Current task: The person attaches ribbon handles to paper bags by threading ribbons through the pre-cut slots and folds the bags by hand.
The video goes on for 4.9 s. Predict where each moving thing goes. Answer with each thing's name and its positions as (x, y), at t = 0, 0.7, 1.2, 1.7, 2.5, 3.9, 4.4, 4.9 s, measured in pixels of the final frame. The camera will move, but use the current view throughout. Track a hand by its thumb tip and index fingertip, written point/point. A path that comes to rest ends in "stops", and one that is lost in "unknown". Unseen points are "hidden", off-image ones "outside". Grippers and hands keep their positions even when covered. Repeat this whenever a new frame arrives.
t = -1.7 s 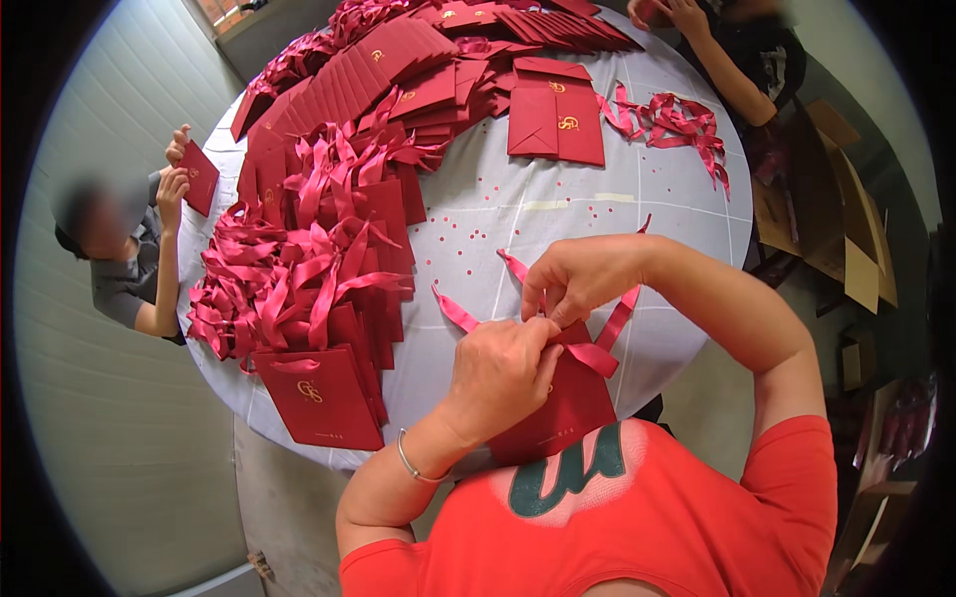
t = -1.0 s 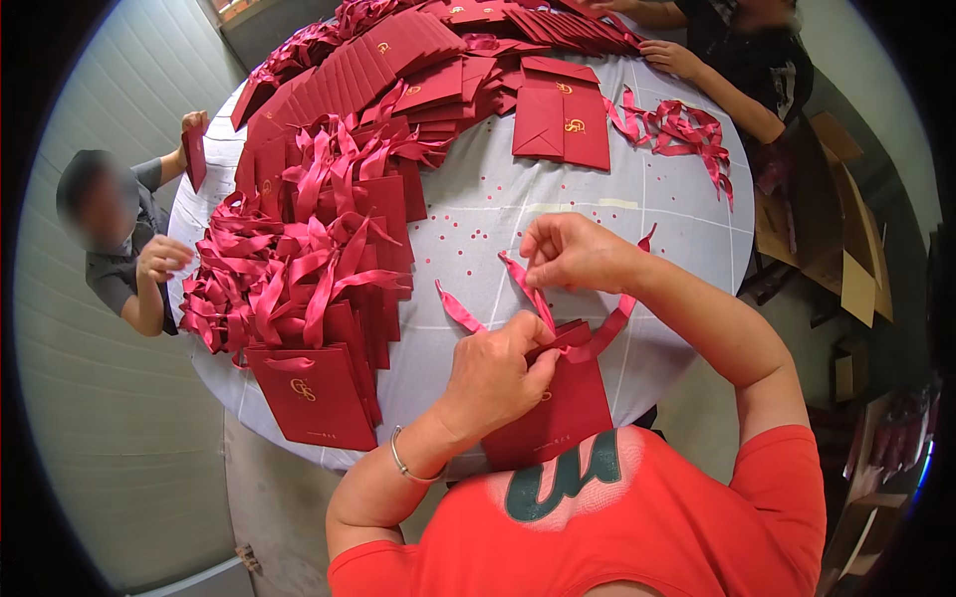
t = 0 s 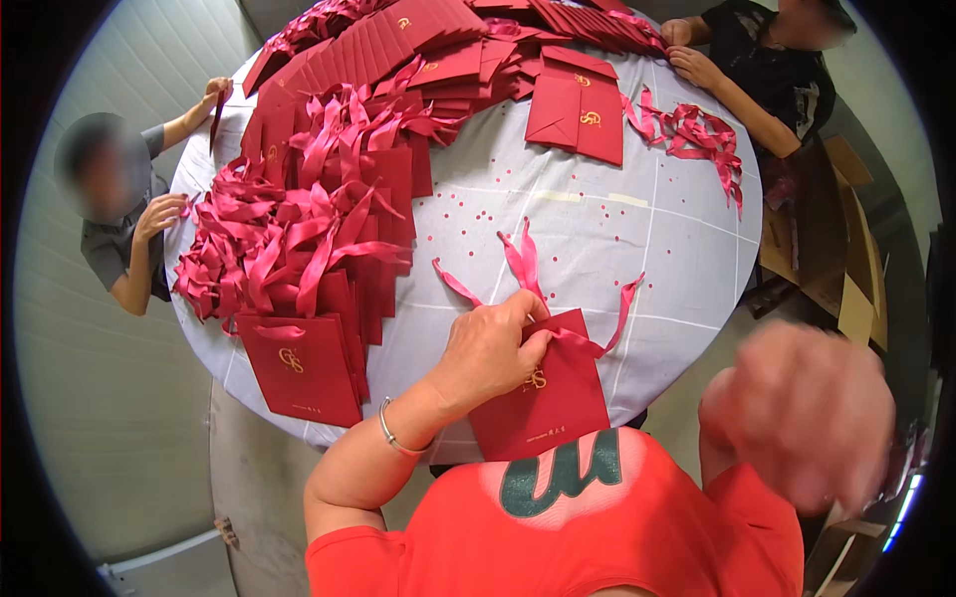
red paper bag with gold logo: (538, 388) (536, 390) (536, 387) (535, 385) (534, 387) (536, 393) (551, 382) (564, 387)
pink satin ribbon: (580, 342) (573, 336) (577, 336) (573, 338) (606, 335) (520, 327) (549, 288) (532, 328)
left hand: (545, 333)/(534, 318) (544, 331)/(534, 315) (543, 332)/(533, 315) (525, 327)/(525, 311) (533, 328)/(524, 318) (492, 341)/(501, 337) (499, 327)/(507, 323) (500, 329)/(513, 327)
right hand: (811, 452)/(789, 458) (811, 563)/(807, 566) unknown

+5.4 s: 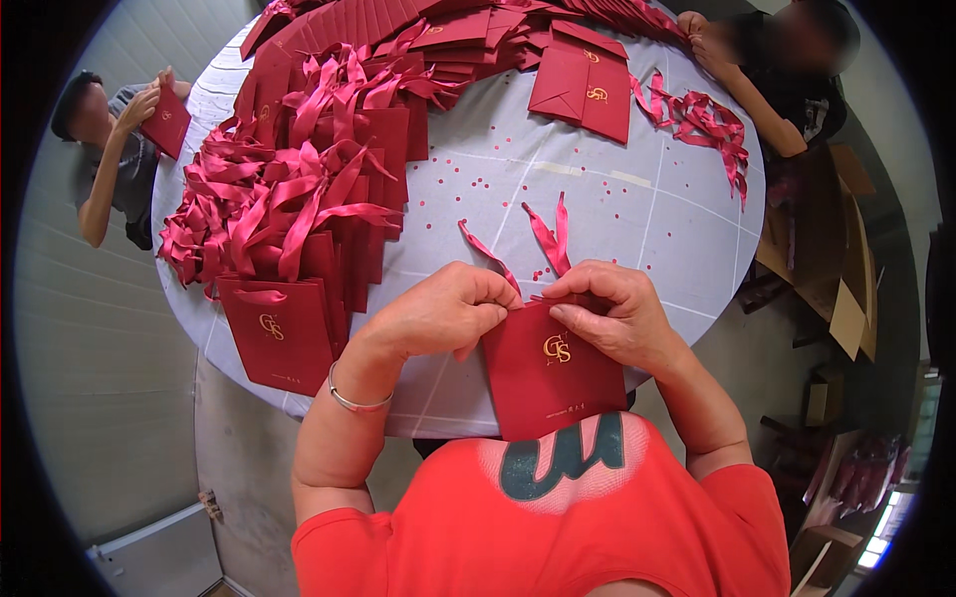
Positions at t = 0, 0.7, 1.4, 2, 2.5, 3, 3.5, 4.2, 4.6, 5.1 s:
pink satin ribbon: (538, 303) (538, 304) (538, 312) (522, 304) (549, 337) (551, 356) (558, 344) (559, 319) (545, 333) (541, 333)
left hand: (501, 313)/(518, 316) (521, 312)/(523, 322) (518, 301)/(523, 312) (500, 314)/(508, 317) (517, 326)/(510, 312) (511, 333)/(503, 323) (520, 331)/(512, 320) (516, 300)/(483, 305) (534, 291)/(531, 296) (515, 256)/(517, 254)
right hand: (559, 307)/(550, 293) (559, 312)/(557, 305) (546, 324)/(551, 320) (524, 327)/(536, 315) (527, 292)/(521, 283) (511, 322)/(493, 313) (514, 243)/(514, 216) (585, 274)/(594, 280) (550, 308)/(557, 305) (544, 311)/(562, 307)

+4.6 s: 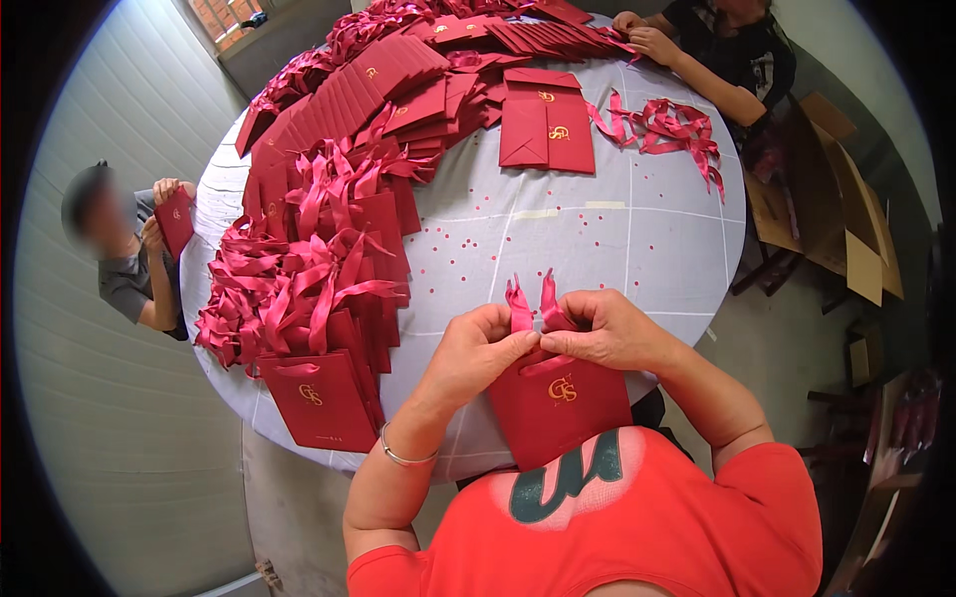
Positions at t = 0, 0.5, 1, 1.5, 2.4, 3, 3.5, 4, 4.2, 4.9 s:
red paper bag with gold logo: (560, 400) (557, 398) (558, 395) (556, 398) (554, 390) (563, 386) (566, 389) (566, 387) (572, 388) (577, 384)
pink satin ribbon: (547, 364) (542, 365) (545, 358) (541, 354) (537, 351) (556, 344) (557, 342) (557, 341) (564, 339) (565, 338)
left hand: (529, 329)/(529, 334) (503, 302)/(506, 300) (497, 287)/(507, 293) (480, 290)/(492, 300) (514, 340)/(500, 346) (517, 329)/(535, 332) (521, 334)/(534, 338) (523, 330)/(534, 338) (531, 329)/(542, 340) (538, 324)/(551, 325)
right hand: (545, 341)/(554, 337) (541, 344)/(559, 338) (538, 324)/(550, 283) (478, 301)/(494, 283) (486, 272)/(488, 280) (499, 259)/(506, 265) (504, 262)/(515, 266) (587, 336)/(585, 319) (591, 338)/(593, 327) (537, 317)/(554, 310)

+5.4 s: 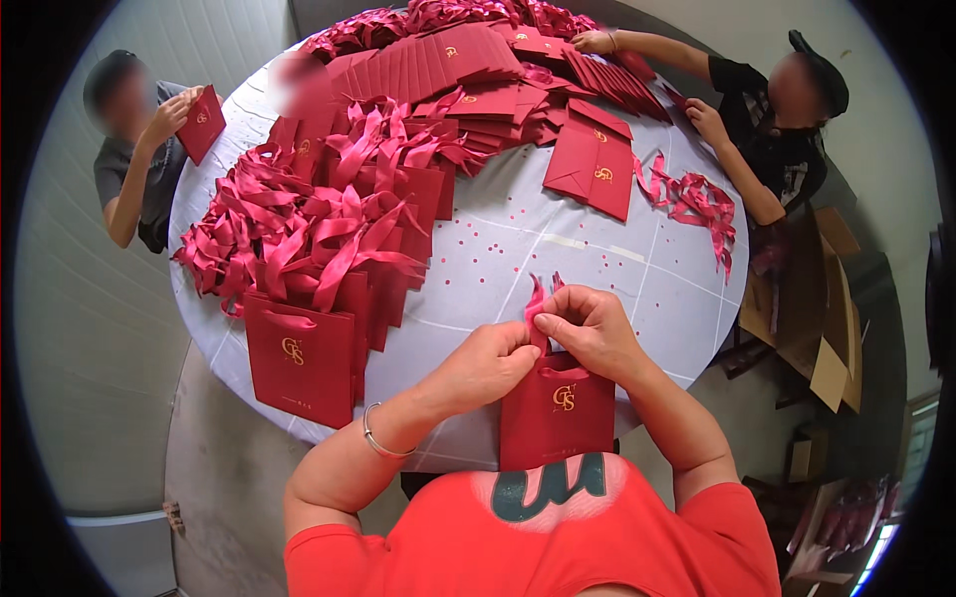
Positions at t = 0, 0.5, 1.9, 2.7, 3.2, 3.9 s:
red paper bag with gold logo: (559, 410) (562, 410) (272, 435) (339, 348) (352, 340) (345, 396)
pink satin ribbon: (565, 372) (568, 365) (287, 325) (287, 325) (287, 325) hidden
left hand: (532, 349)/(536, 361) (535, 348)/(540, 355) (363, 413)/(252, 375) (333, 360)/(247, 315) (331, 359)/(245, 310) (326, 402)/(239, 355)
right hand: (538, 321)/(539, 320) (572, 305)/(585, 294) (373, 368)/(371, 344) (417, 451)/(396, 416) (384, 484)/(338, 457) (527, 168)/(581, 155)

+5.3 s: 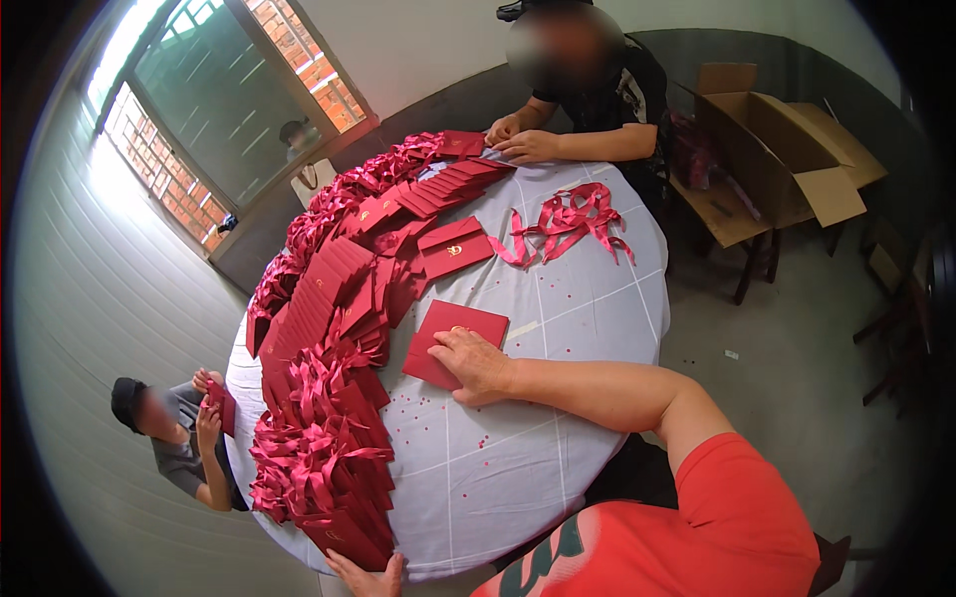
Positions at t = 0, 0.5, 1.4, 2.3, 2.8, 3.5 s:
red paper bag with gold logo: (456, 346) (455, 345) (439, 357) (443, 398) (448, 384) (524, 389)
right hand: (456, 391)/(433, 351) (460, 387)/(434, 349) (450, 413)/(438, 397) (445, 452)/(423, 430) (483, 499)/(478, 495) (393, 483)/(370, 176)

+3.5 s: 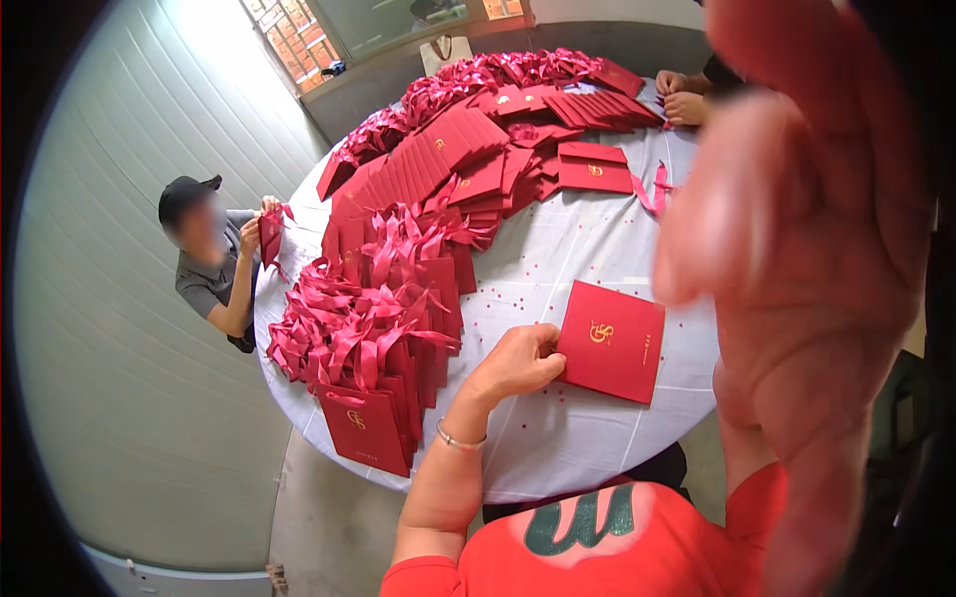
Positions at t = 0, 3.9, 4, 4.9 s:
red paper bag with gold logo: (609, 342) (586, 352) (591, 351) (567, 365)
right hand: (793, 430)/(714, 65) (629, 383)/(644, 303) (618, 401)/(631, 311) (626, 362)/(595, 319)

